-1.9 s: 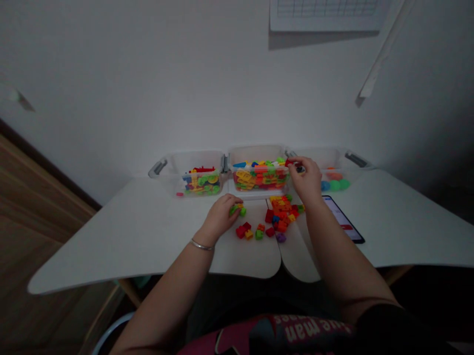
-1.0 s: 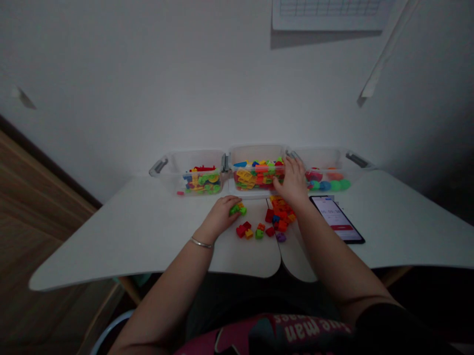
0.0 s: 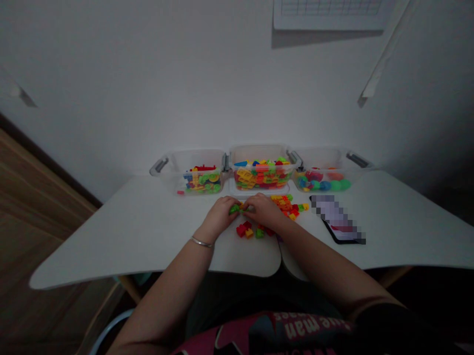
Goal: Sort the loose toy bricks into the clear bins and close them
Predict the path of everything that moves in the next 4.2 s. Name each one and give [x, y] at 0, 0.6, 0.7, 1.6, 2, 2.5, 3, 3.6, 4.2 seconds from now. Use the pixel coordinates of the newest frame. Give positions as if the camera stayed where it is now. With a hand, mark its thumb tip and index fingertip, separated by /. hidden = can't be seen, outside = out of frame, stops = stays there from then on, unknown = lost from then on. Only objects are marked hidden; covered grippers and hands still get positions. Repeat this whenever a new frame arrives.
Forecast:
lime green brick: [244, 209] [253, 205] [253, 204] [281, 160] hidden hidden hidden hidden hidden
small yellow brick: hidden [241, 208] [241, 208] [240, 210] [242, 211] [241, 210] [240, 206] [244, 207] [251, 195]
right hand: [245, 213]/[244, 211] [251, 208]/[247, 203] [251, 206]/[248, 202] [283, 166]/[279, 164] [275, 175]/[277, 163] [275, 178]/[279, 158] [258, 191]/[254, 180] [246, 210]/[242, 204] [253, 196]/[248, 192]

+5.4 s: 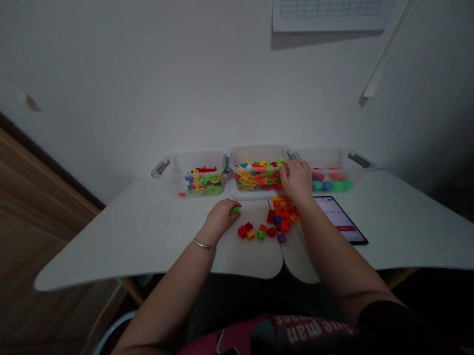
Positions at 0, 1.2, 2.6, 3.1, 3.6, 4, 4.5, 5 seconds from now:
lime green brick: [236, 210] hidden [288, 163] hidden hidden hidden hidden hidden
lime green brick: hidden hidden hidden [232, 205] [237, 200] [238, 199] [240, 199] [250, 193]
left hand: [238, 213]/[240, 208] [243, 203]/[238, 193] [242, 204]/[242, 202] [242, 205]/[241, 200] [241, 205]/[241, 196] [242, 203]/[241, 198] [242, 202]/[241, 196] [245, 207]/[243, 196]
right hand: [283, 167]/[280, 164] [246, 209]/[236, 201] [289, 163]/[289, 158] [275, 168]/[276, 163] [273, 174]/[275, 164] [275, 178]/[277, 161] [250, 201]/[245, 195] [241, 213]/[239, 207]

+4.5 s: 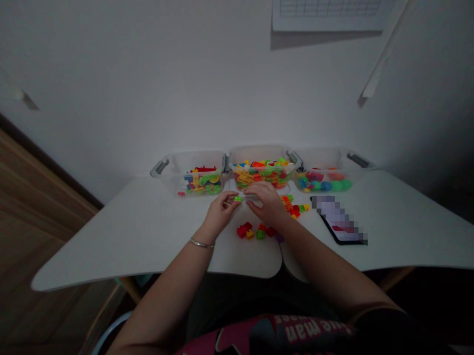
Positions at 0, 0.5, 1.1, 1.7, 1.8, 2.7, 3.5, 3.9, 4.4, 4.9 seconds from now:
lime green brick: [238, 199] [248, 192] [260, 184] [278, 163] [281, 160] hidden hidden hidden hidden hidden
pile of loose colorful bricks: [272, 222] [272, 222] [272, 222] [272, 222] [272, 222] [278, 219] [282, 209] [287, 208] [292, 209] [269, 208]
left hand: [240, 202]/[239, 196] [243, 207]/[241, 196] [248, 219]/[247, 199] [255, 238]/[261, 219] [256, 239]/[262, 220] [268, 241]/[277, 229] [248, 216]/[248, 209] [250, 215]/[253, 204] [247, 216]/[249, 198] [250, 217]/[254, 201]
right hand: [248, 201]/[243, 194] [239, 212]/[237, 207] [260, 186]/[255, 181] [282, 164]/[278, 162] [280, 163]/[277, 165] [277, 204]/[275, 198] [264, 229]/[257, 219] [258, 209]/[257, 209] [255, 203]/[248, 204] [277, 204]/[285, 193]

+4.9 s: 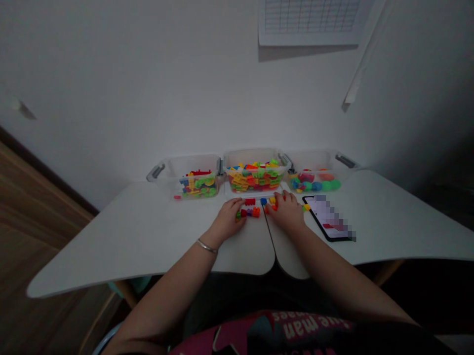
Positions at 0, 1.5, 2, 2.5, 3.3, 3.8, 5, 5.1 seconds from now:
pile of loose colorful bricks: [259, 207] [259, 213] [251, 211] [251, 211] [258, 209] [258, 209] [248, 210] [249, 210]
small orange brick: hidden hidden hidden hidden [266, 194] [274, 163] hidden hidden
left hand: [243, 217]/[247, 202] [253, 227]/[260, 217] [245, 219]/[249, 212] [245, 219]/[245, 204] [250, 210]/[251, 205] [245, 213]/[248, 206] stops
right hand: [269, 204]/[276, 193] [276, 202]/[280, 195] [259, 205]/[257, 203] [264, 204]/[265, 202] [265, 195]/[265, 193] [274, 164]/[269, 163] [253, 216]/[259, 211] [254, 216]/[259, 212]

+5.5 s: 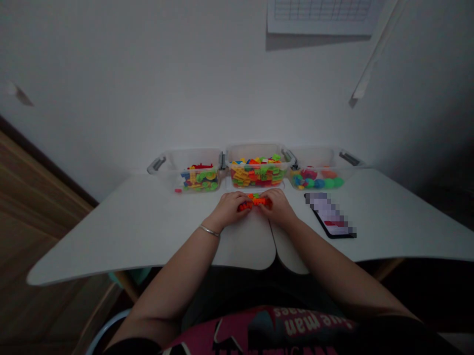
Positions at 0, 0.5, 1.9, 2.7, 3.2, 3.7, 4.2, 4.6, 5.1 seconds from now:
orange brick: [261, 201] [277, 176] hidden hidden hidden hidden hidden hidden hidden
yellow brick: hidden hidden hidden hidden [275, 179] [276, 159] hidden hidden hidden
left hand: [249, 209]/[251, 204] [248, 209]/[251, 203] [248, 209]/[252, 205] [248, 210]/[250, 204] [247, 208]/[250, 205] [246, 208]/[249, 205] [247, 208]/[250, 204] [243, 202]/[246, 200] [230, 195]/[234, 194]
right hand: [260, 205]/[260, 202] [278, 180]/[276, 174] [259, 198]/[255, 190] [257, 208]/[254, 203] [275, 182]/[274, 175] [280, 166]/[278, 158] [272, 180]/[275, 161] [260, 198]/[255, 192] [251, 209]/[248, 204]

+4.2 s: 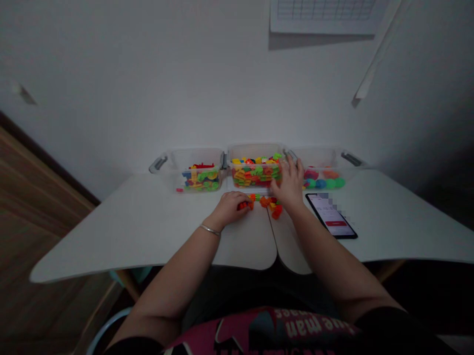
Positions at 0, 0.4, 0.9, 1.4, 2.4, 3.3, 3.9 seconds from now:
orange brick: hidden hidden [255, 199] [261, 190] hidden hidden hidden
red brick: hidden hidden hidden hidden hidden [245, 196] [255, 185]
left hand: [249, 208]/[252, 204] [244, 202]/[248, 200] [232, 195]/[235, 194] [226, 195]/[229, 192] [228, 199]/[231, 196] [240, 199]/[240, 191] [235, 198]/[236, 197]
right hand: [274, 180]/[277, 161] [262, 198]/[257, 192] [252, 209]/[250, 204] [262, 193]/[260, 188] [265, 175]/[264, 162] [250, 200]/[247, 194] [261, 189]/[259, 188]

